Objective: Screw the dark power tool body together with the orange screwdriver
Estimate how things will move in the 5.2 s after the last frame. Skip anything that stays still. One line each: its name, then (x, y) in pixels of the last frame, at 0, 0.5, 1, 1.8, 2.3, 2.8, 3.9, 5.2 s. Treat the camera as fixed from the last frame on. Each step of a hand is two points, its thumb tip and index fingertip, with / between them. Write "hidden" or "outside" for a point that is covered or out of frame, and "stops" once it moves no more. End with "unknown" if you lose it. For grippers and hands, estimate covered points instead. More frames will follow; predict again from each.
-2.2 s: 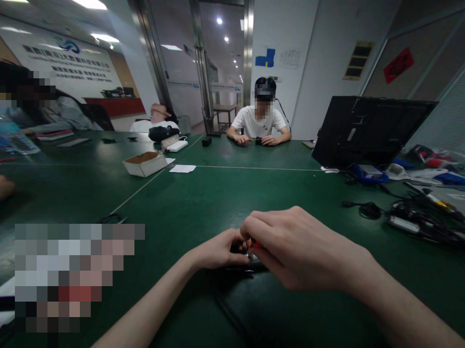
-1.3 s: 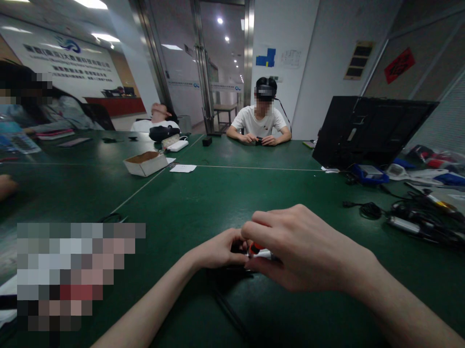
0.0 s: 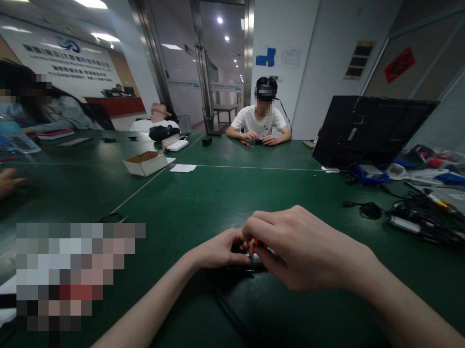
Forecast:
right hand: (262, 254)/(256, 249) (261, 253)/(255, 247) (259, 250)/(254, 243) (262, 249)/(254, 243) (262, 251)/(254, 244) (260, 251)/(253, 242) (256, 245)/(256, 238) (256, 248)/(258, 241)

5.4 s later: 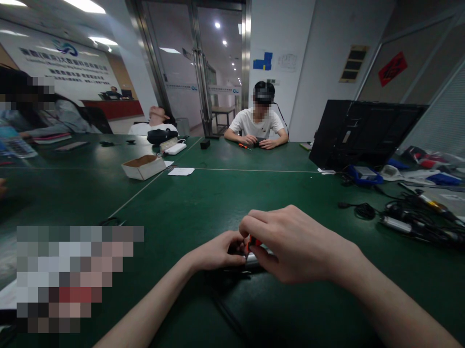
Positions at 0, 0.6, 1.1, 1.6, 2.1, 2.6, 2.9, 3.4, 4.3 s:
orange and black screwdriver: (251, 243) (254, 242) (254, 244) (254, 242) (256, 239) (258, 238) stops
right hand: (257, 250)/(253, 246) (257, 246)/(255, 245) (260, 252)/(255, 247) (253, 249)/(253, 244) (255, 247)/(257, 243) (262, 244)/(262, 242) (264, 242)/(264, 238) (257, 242)/(259, 238) (262, 245)/(255, 238)

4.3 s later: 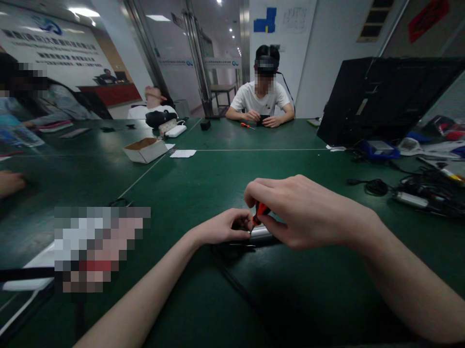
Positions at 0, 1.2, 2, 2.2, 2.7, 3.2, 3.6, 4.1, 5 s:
orange and black screwdriver: (259, 212) (257, 212) (267, 203) (267, 206) (266, 201) stops
black and silver corded power tool: (262, 234) (260, 233) (268, 231) (266, 233) (268, 230) stops
left hand: (253, 238)/(254, 229) (253, 237)/(252, 230) (259, 234)/(255, 228) (260, 234)/(256, 228) (260, 232)/(258, 225) stops
right hand: (263, 220)/(255, 213) (260, 222)/(256, 216) (257, 210)/(268, 205) (261, 214)/(266, 207) (256, 209)/(266, 200) (254, 200)/(269, 195) (267, 203)/(262, 197) (257, 197)/(264, 192) (249, 200)/(259, 198)

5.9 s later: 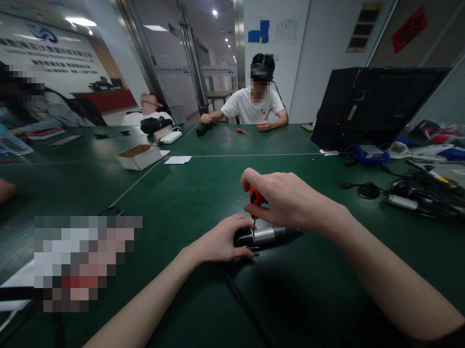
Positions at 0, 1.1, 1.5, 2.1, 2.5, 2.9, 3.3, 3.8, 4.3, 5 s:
orange and black screwdriver: (256, 200) (256, 207) (256, 207) (258, 204) (258, 204) (261, 202) (260, 202) (260, 197) (255, 189) (253, 186)
left hand: (256, 258)/(259, 232) (258, 254)/(259, 236) (257, 255)/(255, 240) (258, 254)/(258, 237) (257, 254)/(258, 236) (257, 254)/(258, 235) (257, 254)/(258, 235) (256, 254)/(258, 234) (256, 249)/(255, 234) (256, 245)/(255, 235)
right hand: (249, 209)/(247, 191) (245, 216)/(250, 205) (255, 216)/(248, 205) (249, 216)/(250, 198) (258, 213)/(245, 198) (247, 207)/(255, 197) (245, 213)/(253, 198) (247, 208)/(253, 192) (252, 195)/(248, 174) (250, 176)/(249, 165)

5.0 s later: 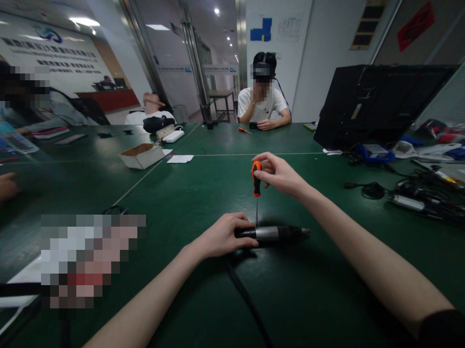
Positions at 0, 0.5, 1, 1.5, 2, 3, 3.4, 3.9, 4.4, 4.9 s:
right hand: (253, 175)/(252, 164) (251, 175)/(251, 164) (251, 176)/(251, 164) (251, 176)/(258, 164) (251, 175)/(258, 164) (251, 172)/(255, 164) (249, 174)/(253, 165) (252, 173)/(247, 165) (253, 172)/(262, 162) (251, 173)/(252, 164)

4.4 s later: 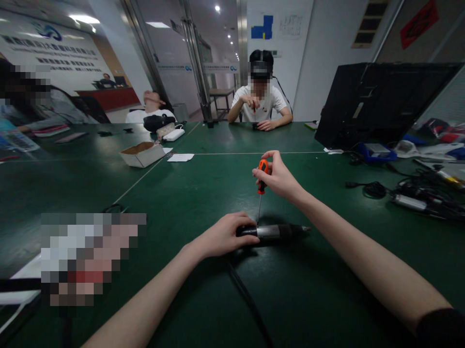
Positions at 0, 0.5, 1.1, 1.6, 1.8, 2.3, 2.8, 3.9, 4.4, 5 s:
right hand: (253, 171)/(262, 161) (252, 172)/(253, 163) (252, 170)/(253, 163) (253, 172)/(252, 162) (252, 173)/(253, 162) (249, 175)/(247, 162) (250, 174)/(253, 163) (250, 172)/(249, 162) (250, 172)/(250, 161) (251, 171)/(255, 161)

